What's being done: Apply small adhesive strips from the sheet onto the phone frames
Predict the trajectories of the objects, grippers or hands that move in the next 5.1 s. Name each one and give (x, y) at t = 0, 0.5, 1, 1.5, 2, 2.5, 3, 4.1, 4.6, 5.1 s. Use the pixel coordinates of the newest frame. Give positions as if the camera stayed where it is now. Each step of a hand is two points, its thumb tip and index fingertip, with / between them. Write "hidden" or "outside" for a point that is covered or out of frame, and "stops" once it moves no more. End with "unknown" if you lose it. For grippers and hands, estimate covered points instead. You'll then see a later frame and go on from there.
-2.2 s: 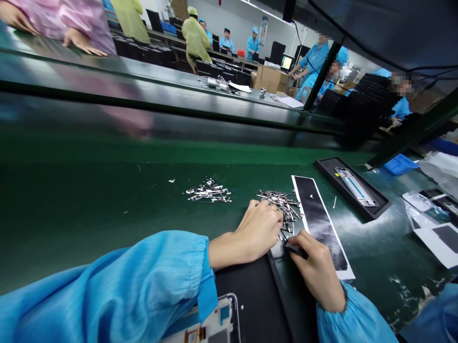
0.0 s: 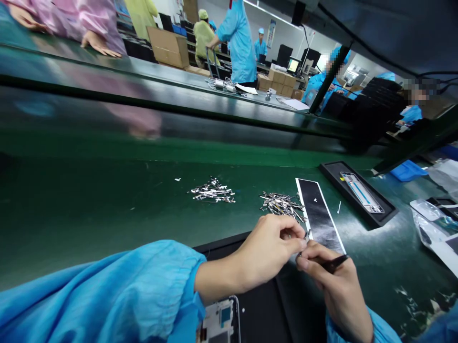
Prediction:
black tweezers: (329, 263) (311, 280) (272, 283) (256, 304) (284, 328) (440, 329) (403, 309) (407, 304) (410, 303) (417, 308)
small flex cable: (303, 244) (264, 271) (239, 288) (209, 309) (236, 324) (319, 285) (335, 269) (344, 269) (343, 267) (344, 272)
left hand: (303, 244)/(304, 248) (252, 279)/(251, 294) (207, 292)/(207, 314) (192, 321)/(190, 338) outside (319, 285)/(324, 289) (336, 270)/(342, 273) (343, 263)/(348, 270) (344, 269)/(348, 272) (341, 266)/(349, 270)
right hand: (298, 257)/(298, 270) (277, 270)/(272, 277) (232, 282)/(242, 300) (217, 302)/(226, 326) (247, 315)/(248, 334) (407, 307)/(391, 311) (375, 295)/(367, 293) (377, 285)/(373, 290) (388, 289)/(384, 290) (388, 288)/(388, 290)

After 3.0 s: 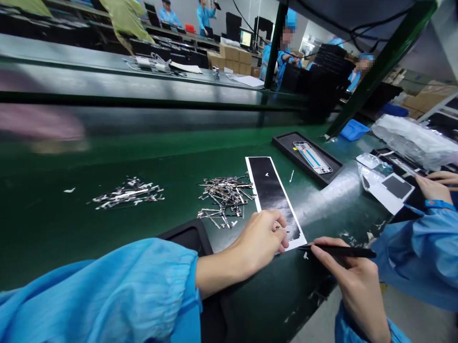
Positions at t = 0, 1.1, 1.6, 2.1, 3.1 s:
black tweezers: (339, 251) (344, 245) (346, 243) (348, 246) (348, 248)
small flex cable: (282, 235) (292, 232) (290, 231) (292, 235) (295, 239)
left hand: (283, 236)/(288, 237) (292, 227)/(294, 232) (293, 232)/(293, 234) (290, 230)/(298, 231) (292, 235)/(302, 239)
right hand: (317, 247)/(314, 246) (321, 237)/(320, 242) (328, 238)/(328, 239) (326, 237)/(329, 238) (323, 237)/(326, 241)

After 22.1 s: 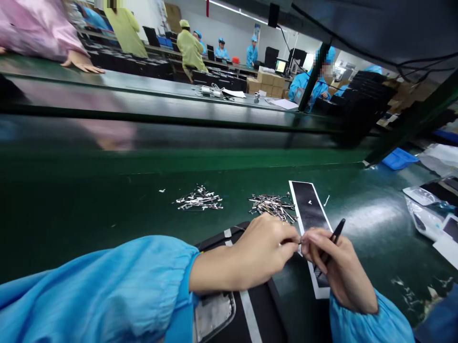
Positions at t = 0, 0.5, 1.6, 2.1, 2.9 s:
black tweezers: (330, 244) (333, 245) (395, 285) (397, 301) (398, 301)
small flex cable: (300, 245) (299, 250) (323, 267) (331, 284) (330, 283)
left hand: (295, 247)/(300, 256) (310, 252)/(302, 257) (319, 284)/(321, 280) (312, 315)/(345, 317) (307, 303)/(341, 318)
right hand: (307, 233)/(304, 248) (301, 241)/(301, 244) (377, 273)/(364, 281) (366, 293)/(363, 293) (370, 291)/(368, 292)

